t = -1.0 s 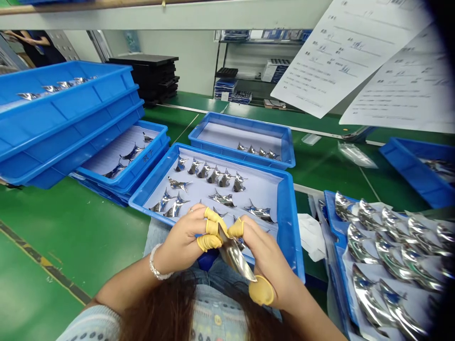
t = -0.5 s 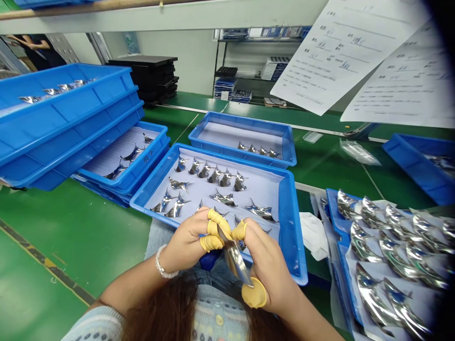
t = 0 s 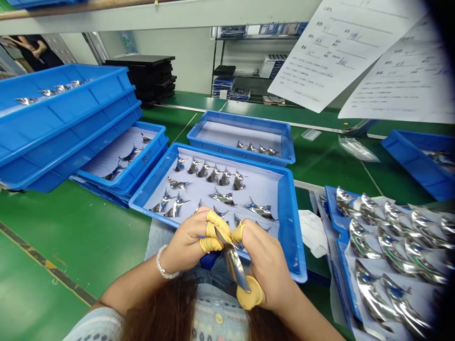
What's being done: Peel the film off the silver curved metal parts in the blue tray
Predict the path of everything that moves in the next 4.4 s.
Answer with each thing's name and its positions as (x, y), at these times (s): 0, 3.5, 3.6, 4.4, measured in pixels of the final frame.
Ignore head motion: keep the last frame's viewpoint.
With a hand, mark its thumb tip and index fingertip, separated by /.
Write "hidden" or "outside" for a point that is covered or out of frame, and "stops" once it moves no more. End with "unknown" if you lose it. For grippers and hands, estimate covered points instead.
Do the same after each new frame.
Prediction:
silver curved metal part: (234, 260) (221, 212) (220, 213) (225, 215)
left hand: (226, 248)/(227, 251) (214, 227)/(218, 223) stops
right hand: (234, 278)/(245, 261) (241, 232)/(239, 239) (240, 234)/(236, 236) (243, 239)/(234, 242)

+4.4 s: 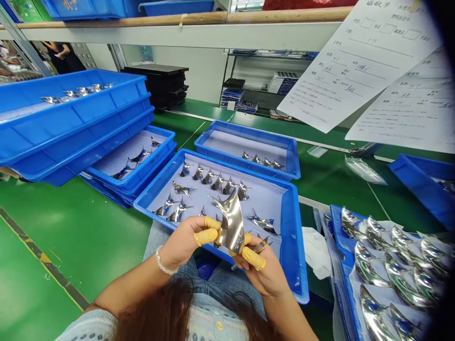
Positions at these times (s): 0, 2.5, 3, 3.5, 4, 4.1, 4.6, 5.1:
silver curved metal part: (231, 224) hidden hidden (269, 204) stops
silver curved metal part: (243, 192) hidden hidden (231, 246) (247, 257) (247, 257) (251, 257) (243, 240)

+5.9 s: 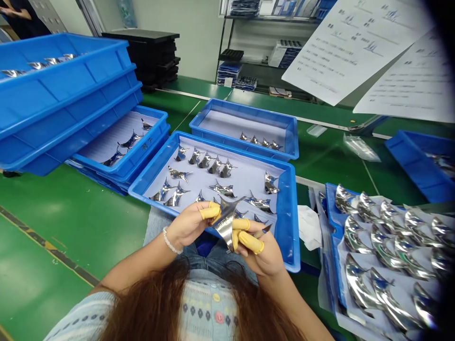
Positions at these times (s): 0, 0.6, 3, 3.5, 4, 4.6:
silver curved metal part: (227, 220) (226, 212) hidden hidden (253, 178) (253, 178)
silver curved metal part: (226, 170) (226, 170) hidden (219, 185) (232, 221) (246, 245)

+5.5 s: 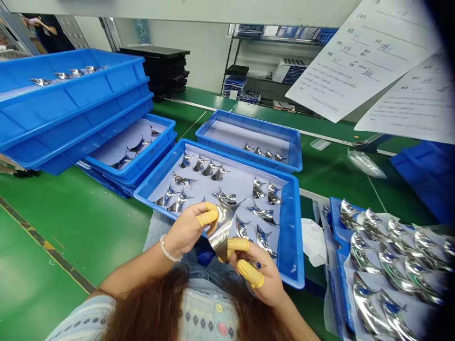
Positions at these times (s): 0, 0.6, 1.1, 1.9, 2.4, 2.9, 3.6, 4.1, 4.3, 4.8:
silver curved metal part: (223, 227) (228, 219) (236, 220) (232, 234) (234, 187) (236, 176) (237, 179) stops
silver curved metal part: (218, 173) (218, 173) (218, 173) (218, 173) (218, 173) (218, 173) (225, 169) (216, 205) (217, 203) (226, 226)
left hand: (222, 213)/(215, 222) (219, 208)/(221, 217) (225, 228)/(229, 216) (220, 234)/(218, 236) (217, 207)/(217, 197) (217, 210)/(221, 208) (215, 209)/(221, 208) (211, 209)/(221, 203) (216, 215)/(221, 207) (216, 236)/(219, 235)
right hand: (237, 264)/(224, 251) (240, 248)/(233, 249) (240, 248)/(233, 246) (229, 257)/(228, 254) (242, 203)/(240, 203) (229, 185)/(233, 183) (221, 172)/(224, 175) unknown

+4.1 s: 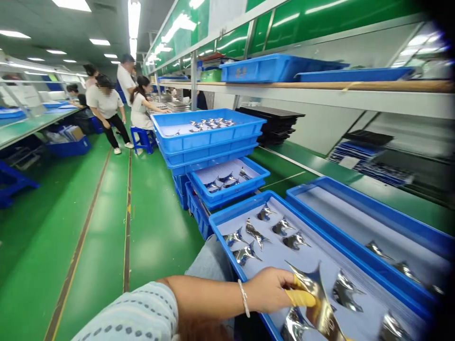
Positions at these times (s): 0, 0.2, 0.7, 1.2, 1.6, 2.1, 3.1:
silver curved metal part: (318, 301) (320, 300) outside outside outside outside (389, 339)
left hand: (316, 304)/(321, 302) (325, 320)/(319, 308) outside outside (339, 332)/(319, 330) (335, 318)/(316, 319) (345, 340)/(349, 325)

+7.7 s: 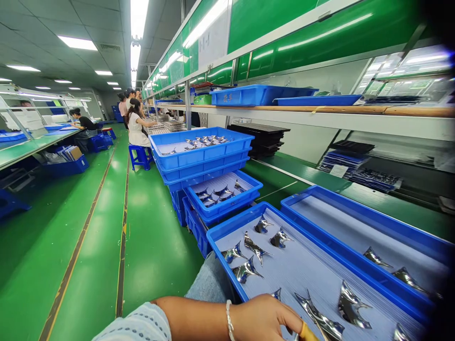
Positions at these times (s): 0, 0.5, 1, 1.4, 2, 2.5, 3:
silver curved metal part: hidden hidden outside outside outside (318, 327) (312, 316)

